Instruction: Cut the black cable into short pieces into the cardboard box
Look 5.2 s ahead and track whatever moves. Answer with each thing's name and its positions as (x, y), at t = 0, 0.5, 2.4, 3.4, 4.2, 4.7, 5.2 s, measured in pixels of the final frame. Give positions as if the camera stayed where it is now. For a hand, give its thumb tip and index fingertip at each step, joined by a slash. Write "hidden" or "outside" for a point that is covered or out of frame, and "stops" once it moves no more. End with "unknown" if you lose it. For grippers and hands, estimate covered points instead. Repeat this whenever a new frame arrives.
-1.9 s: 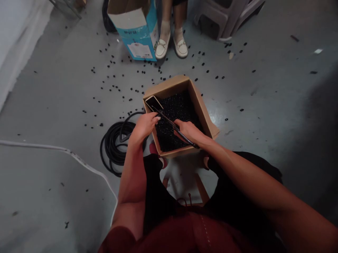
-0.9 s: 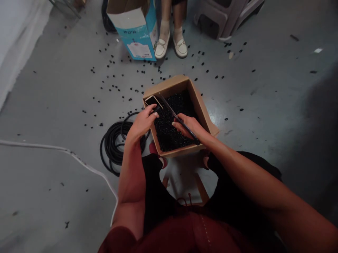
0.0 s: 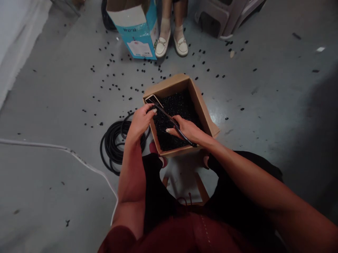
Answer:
large black scissors: (173, 121) (173, 122) (172, 130) (175, 129) (182, 122) (176, 123) (175, 126)
left hand: (155, 110)/(158, 106) (157, 112)/(161, 109) (164, 122)/(164, 124) (168, 123)/(167, 126) (164, 116)/(167, 115) (159, 113)/(163, 111) (161, 113)/(165, 114)
right hand: (168, 130)/(172, 124) (169, 129)/(172, 125) (172, 137)/(171, 137) (175, 137)/(174, 137) (175, 123)/(177, 127) (170, 129)/(172, 127) (168, 132)/(171, 129)

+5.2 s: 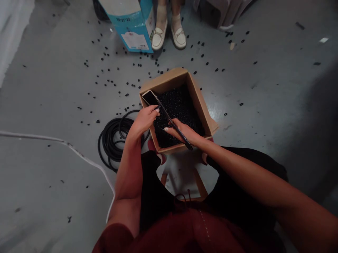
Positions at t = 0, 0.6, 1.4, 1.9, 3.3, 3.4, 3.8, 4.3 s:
left hand: (158, 110)/(162, 110) (156, 111)/(161, 115) (158, 112)/(162, 115) (159, 112)/(159, 118) (160, 117)/(157, 123) (160, 118)/(156, 124) (159, 121)/(157, 127) (159, 123)/(160, 126)
right hand: (165, 130)/(169, 126) (165, 132)/(168, 125) (170, 130)/(170, 126) (169, 126)/(169, 122) (174, 132)/(171, 130) (174, 133)/(171, 131) (174, 134)/(173, 133) (177, 132)/(178, 134)

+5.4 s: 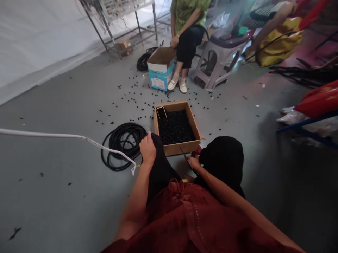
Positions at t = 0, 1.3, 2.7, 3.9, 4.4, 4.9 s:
large black scissors: (187, 160) (184, 143) (201, 165) hidden (198, 157) (200, 155)
left hand: (152, 140)/(149, 132) (146, 136)/(144, 132) (186, 155)/(186, 149) (190, 166)/(190, 154) (190, 167)/(191, 162) (185, 155)/(185, 151)
right hand: (185, 160)/(186, 161) (185, 142)/(184, 143) (198, 164)/(193, 165) unknown

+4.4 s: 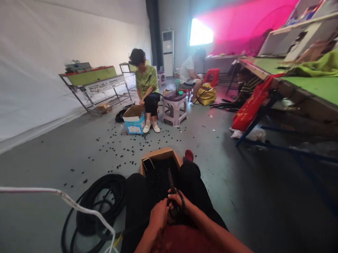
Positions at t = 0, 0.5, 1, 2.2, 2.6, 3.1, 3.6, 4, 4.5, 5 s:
coiled black cable: (98, 209) (101, 202) (110, 200) (114, 199) stops
left hand: (166, 208)/(169, 201) (159, 195)/(161, 190) (159, 186)/(160, 182) (162, 190)/(164, 188) (164, 192)/(164, 190) (162, 188)/(161, 185) (162, 188)/(163, 186) (162, 188)/(162, 185) (163, 190)/(163, 187) (163, 191)/(164, 188)
right hand: (168, 195)/(169, 192) (169, 193)/(170, 194) (169, 200)/(169, 196) (169, 202)/(168, 201) (171, 204)/(171, 203) (170, 199)/(170, 200) (169, 200)/(170, 199) (169, 201)/(168, 200) stops

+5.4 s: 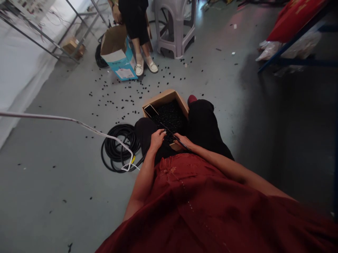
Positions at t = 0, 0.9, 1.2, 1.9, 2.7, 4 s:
large black scissors: (174, 136) (175, 133) (174, 136) (174, 137) (174, 136) (176, 127)
left hand: (165, 132)/(166, 130) (165, 132)/(165, 130) (164, 132)/(164, 130) (165, 133)/(166, 132) (165, 132)/(165, 132) (171, 138)/(171, 134)
right hand: (175, 141)/(173, 139) (174, 138)/(173, 137) (172, 141)/(172, 138) (172, 143)/(172, 139) (175, 142)/(174, 141) (169, 131)/(172, 127)

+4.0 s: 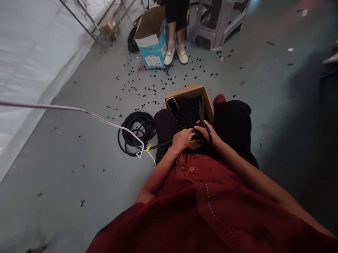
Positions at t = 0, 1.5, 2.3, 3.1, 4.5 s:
large black scissors: (202, 124) (198, 132) stops
left hand: (193, 134)/(194, 130) (190, 127)/(192, 125) stops
right hand: (194, 126)/(198, 123) (195, 138)/(194, 133) (196, 138)/(195, 135) (196, 137)/(195, 136) (194, 139)/(193, 134)

